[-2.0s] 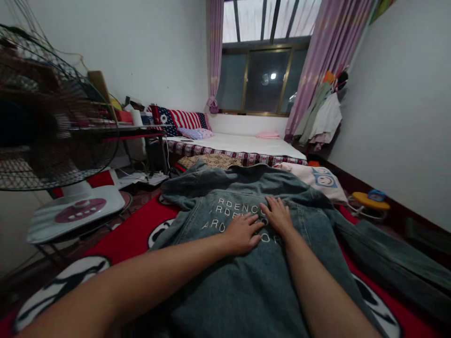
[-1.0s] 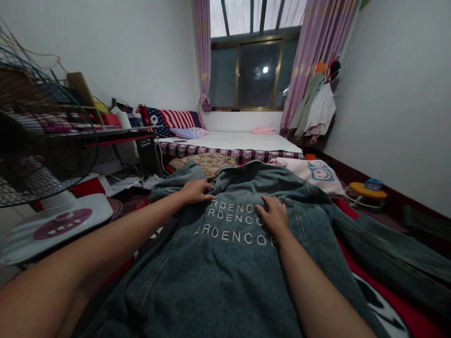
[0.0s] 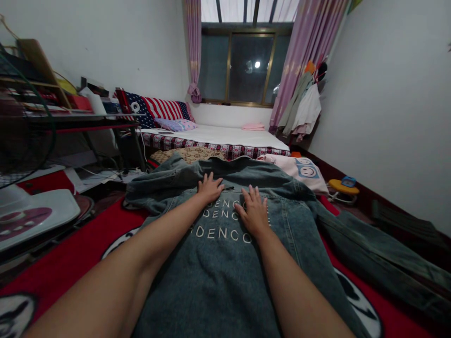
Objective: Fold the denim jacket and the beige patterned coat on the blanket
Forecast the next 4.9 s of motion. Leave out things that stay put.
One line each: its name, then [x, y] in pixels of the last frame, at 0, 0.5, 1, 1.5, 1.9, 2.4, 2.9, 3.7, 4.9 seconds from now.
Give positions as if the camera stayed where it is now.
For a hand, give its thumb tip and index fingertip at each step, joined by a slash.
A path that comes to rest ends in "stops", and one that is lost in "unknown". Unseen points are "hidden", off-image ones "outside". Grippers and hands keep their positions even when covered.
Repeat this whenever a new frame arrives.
blue denim jacket: [229, 242] [224, 252] [224, 252] [224, 252] [224, 252] [224, 245] [222, 252] [229, 255] [234, 278]
left hand: [226, 186]/[222, 178] [233, 204]/[238, 197] [238, 214]/[246, 203] [238, 210]/[237, 198] [236, 217]/[237, 205] [135, 177]/[135, 172] [165, 150]/[161, 144] [200, 196]/[196, 185] [188, 252]/[190, 247]
right hand: [235, 204]/[240, 190] [240, 206]/[240, 201] [253, 205]/[251, 198] [247, 205]/[248, 199] [246, 206]/[244, 199] [246, 206]/[244, 199] [247, 204]/[246, 198] [237, 197]/[243, 186] [260, 185]/[265, 186]

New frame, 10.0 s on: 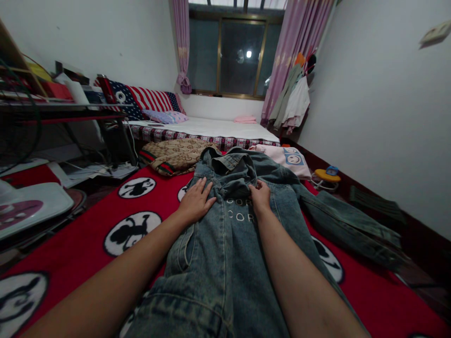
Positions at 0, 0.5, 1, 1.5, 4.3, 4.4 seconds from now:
left hand: [215, 198]/[211, 183] [215, 198]/[211, 183] [214, 198]/[211, 184] [214, 198]/[210, 184] [213, 200]/[217, 194] [214, 200]/[220, 190]

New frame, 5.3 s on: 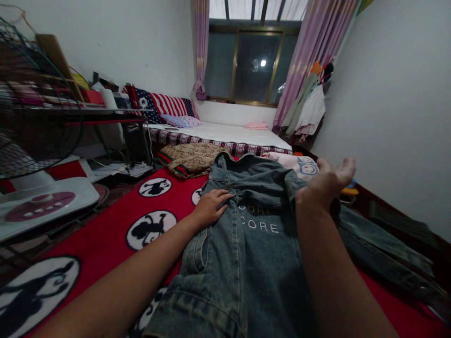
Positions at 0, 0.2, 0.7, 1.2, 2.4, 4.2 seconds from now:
blue denim jacket: [256, 239] [256, 238] [255, 228] [257, 224] [249, 244] [258, 242]
left hand: [227, 205]/[233, 196] [227, 205]/[232, 198] [225, 178]/[227, 178] unknown

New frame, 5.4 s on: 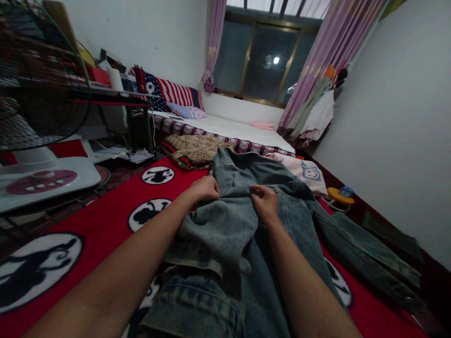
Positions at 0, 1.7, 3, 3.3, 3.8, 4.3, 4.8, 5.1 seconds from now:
blue denim jacket: [255, 237] [255, 233] [264, 243] [259, 240] [255, 236] [260, 241] [262, 240] [262, 244]
left hand: [215, 196]/[219, 196] [240, 166]/[234, 158] [189, 102]/[224, 110] [242, 161]/[244, 160] [227, 185]/[224, 174] [231, 165]/[234, 156] [212, 173]/[214, 164] [204, 208]/[204, 208]
right hand: [253, 195]/[250, 187] [281, 157]/[252, 168] [293, 240]/[247, 180] [250, 187]/[244, 183] [250, 208]/[256, 198] [252, 208]/[253, 193] [215, 281]/[205, 250] [240, 225]/[225, 222]

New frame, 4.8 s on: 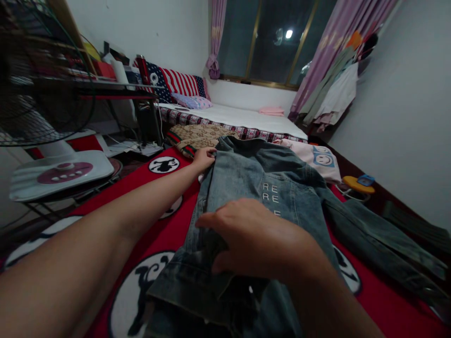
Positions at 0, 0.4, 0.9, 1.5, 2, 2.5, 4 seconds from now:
blue denim jacket: [265, 225] [263, 229] [263, 234] [261, 228] [260, 220] [261, 215] [259, 220]
left hand: [215, 161]/[217, 152] [206, 194]/[206, 195] [165, 281]/[203, 252] [193, 196]/[190, 203] [239, 170]/[241, 160] unknown
right hand: [212, 261]/[203, 232] [238, 208]/[222, 206] [253, 190]/[247, 185] [214, 224]/[207, 220] [206, 230]/[202, 230] [198, 239]/[198, 238] [192, 265]/[190, 248]

